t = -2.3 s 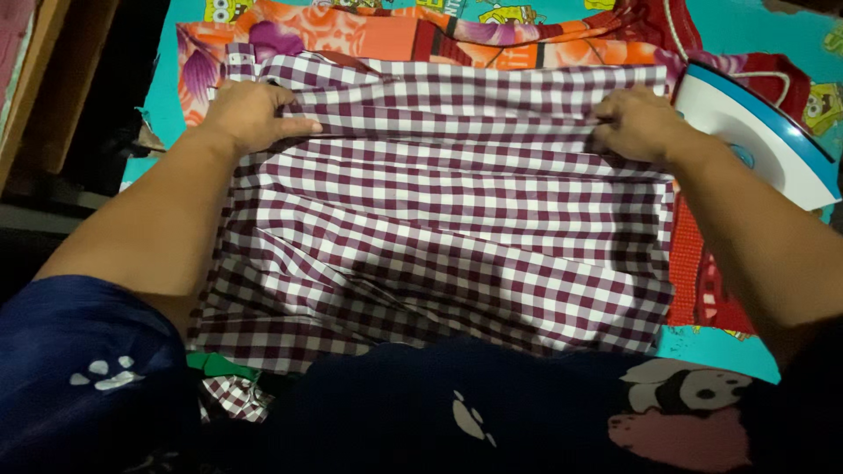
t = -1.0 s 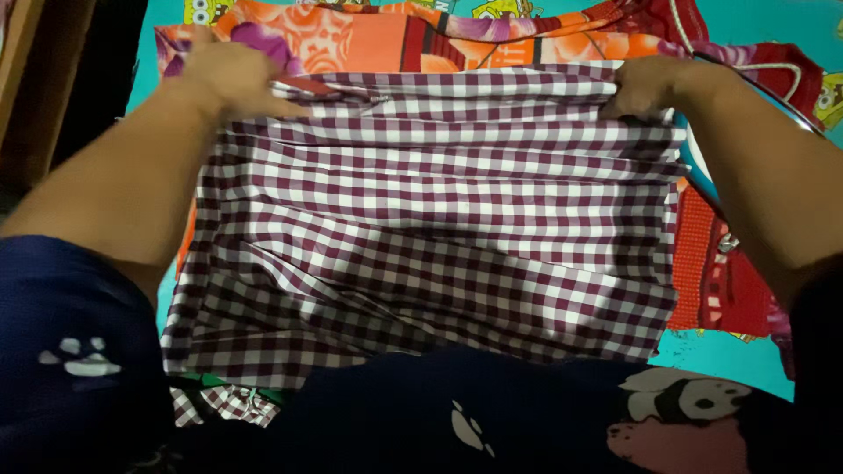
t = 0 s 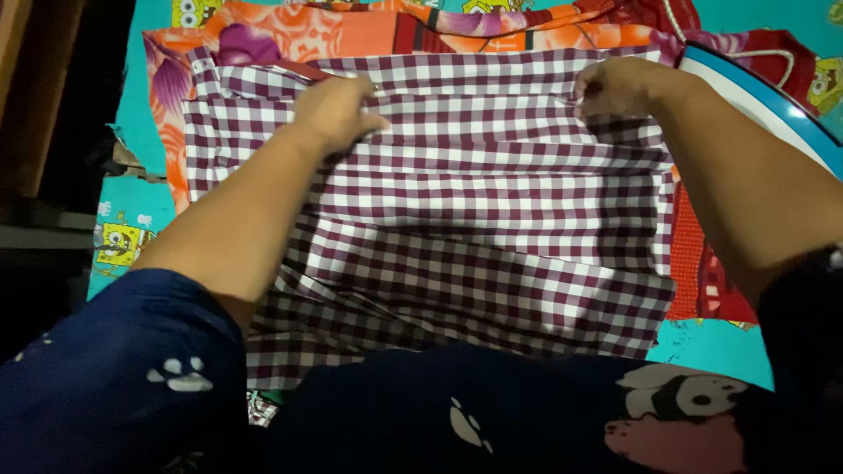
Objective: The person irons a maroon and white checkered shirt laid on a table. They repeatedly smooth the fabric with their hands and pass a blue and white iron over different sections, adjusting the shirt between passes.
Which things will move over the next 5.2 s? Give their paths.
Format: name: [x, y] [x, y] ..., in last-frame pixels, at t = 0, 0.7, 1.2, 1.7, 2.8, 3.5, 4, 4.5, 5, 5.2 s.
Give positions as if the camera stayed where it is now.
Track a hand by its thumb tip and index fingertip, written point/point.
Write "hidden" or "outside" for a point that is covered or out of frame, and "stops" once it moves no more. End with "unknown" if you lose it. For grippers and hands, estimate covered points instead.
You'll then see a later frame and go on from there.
maroon and white checkered garment: [432, 204] [430, 204] [433, 200] [432, 197] [429, 203] [414, 211] stops
blue and white corded iron: [761, 116] [761, 116] [761, 116] [761, 116] [761, 116] [732, 97] [524, 161] [587, 152] [454, 194] [418, 178]
left hand: [388, 126]/[371, 97] [428, 175]/[417, 141] [331, 120]/[303, 126] [339, 123]/[299, 123] [438, 147]/[425, 99] [447, 195]/[430, 149] [369, 184]/[338, 156] [332, 167]/[317, 166] [317, 159]/[303, 162] [308, 150]/[297, 157]
right hand: [571, 117]/[580, 97] [557, 181]/[562, 160] [611, 131]/[613, 124] [628, 130]/[628, 109] [558, 125]/[576, 87] [748, 123]/[760, 98] [557, 150]/[540, 114] [611, 145]/[601, 119] [470, 180]/[468, 156] [434, 174]/[433, 146]

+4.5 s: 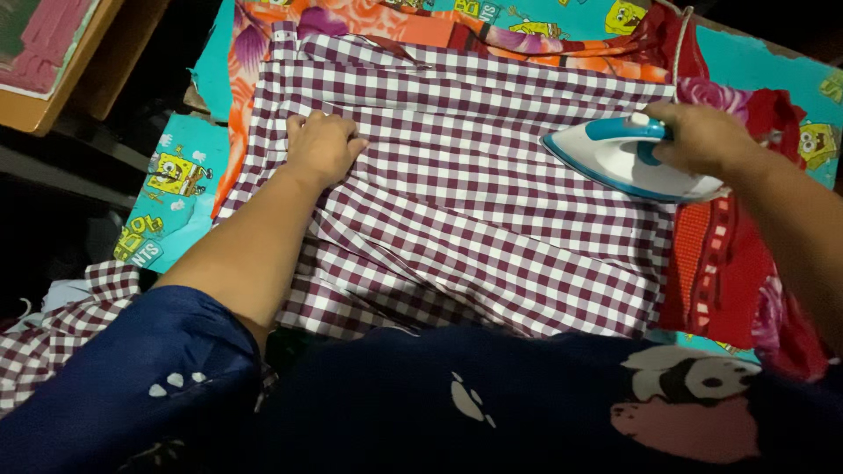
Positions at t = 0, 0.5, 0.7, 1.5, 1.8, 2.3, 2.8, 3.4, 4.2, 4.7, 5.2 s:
blue and white corded iron: [626, 158] [492, 182] [457, 163] [463, 181] [431, 161] [422, 181] [420, 180] [396, 165] [374, 164] [359, 167] [346, 160]
left hand: [366, 145]/[351, 142] [354, 134]/[339, 136] [346, 124]/[332, 131] [337, 123]/[313, 131] [314, 113]/[297, 122] [296, 117]/[281, 104] [269, 123]/[249, 127] [269, 132]/[243, 132] [244, 119]/[237, 128] stops
right hand: [648, 155]/[640, 129] [506, 172]/[507, 148] [471, 162]/[473, 133] [469, 181]/[466, 148] [440, 160]/[442, 126] [437, 184]/[432, 157] [425, 176]/[419, 150] [610, 95]/[625, 83] [364, 167]/[372, 137] [353, 164]/[357, 136] [343, 157]/[342, 124]

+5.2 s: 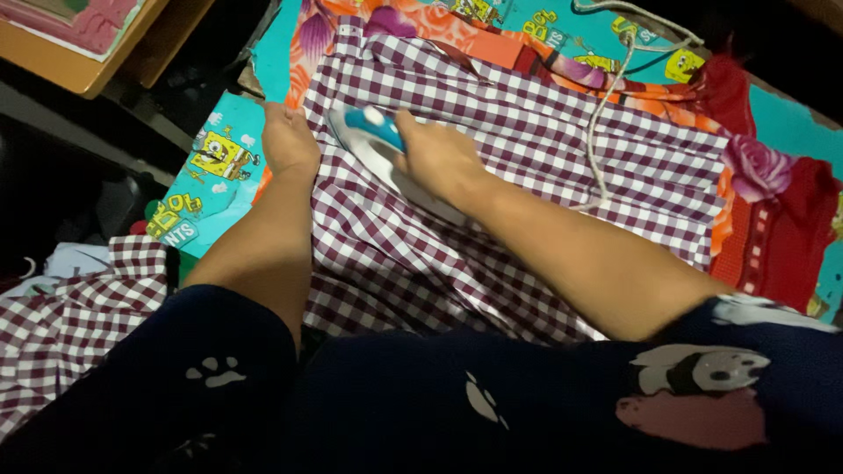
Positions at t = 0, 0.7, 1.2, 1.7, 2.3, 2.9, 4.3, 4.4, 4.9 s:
blue and white corded iron: [393, 161] [400, 161] [421, 171] [457, 179] [470, 196] [425, 182] [644, 223] [658, 228] [648, 222]
left hand: [300, 110]/[293, 117] [300, 109]/[292, 116] [306, 113]/[296, 118] [307, 115]/[297, 119] [317, 114]/[293, 120] [294, 99]/[291, 119] [436, 155]/[405, 120] stops
right hand: [400, 157]/[404, 126] [392, 156]/[409, 120] [403, 149]/[425, 135] [445, 153]/[470, 132] [460, 184]/[476, 159] [403, 172]/[422, 149] [656, 215]/[670, 183] [671, 219]/[683, 190] [663, 216]/[677, 188]

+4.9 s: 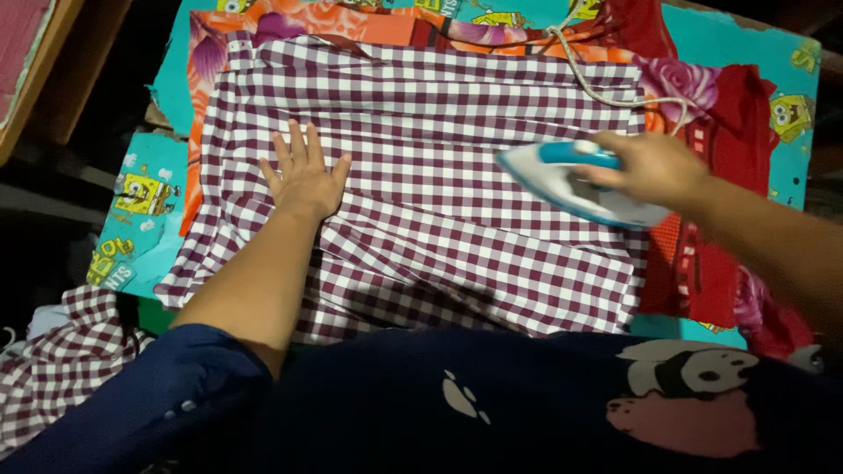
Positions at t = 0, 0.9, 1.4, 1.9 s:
blue and white corded iron: [580, 180] [551, 195] [451, 185] [451, 165]
right hand: [578, 174]/[590, 145] [542, 193]/[555, 167] [436, 173]/[452, 149] [440, 152]/[456, 120]

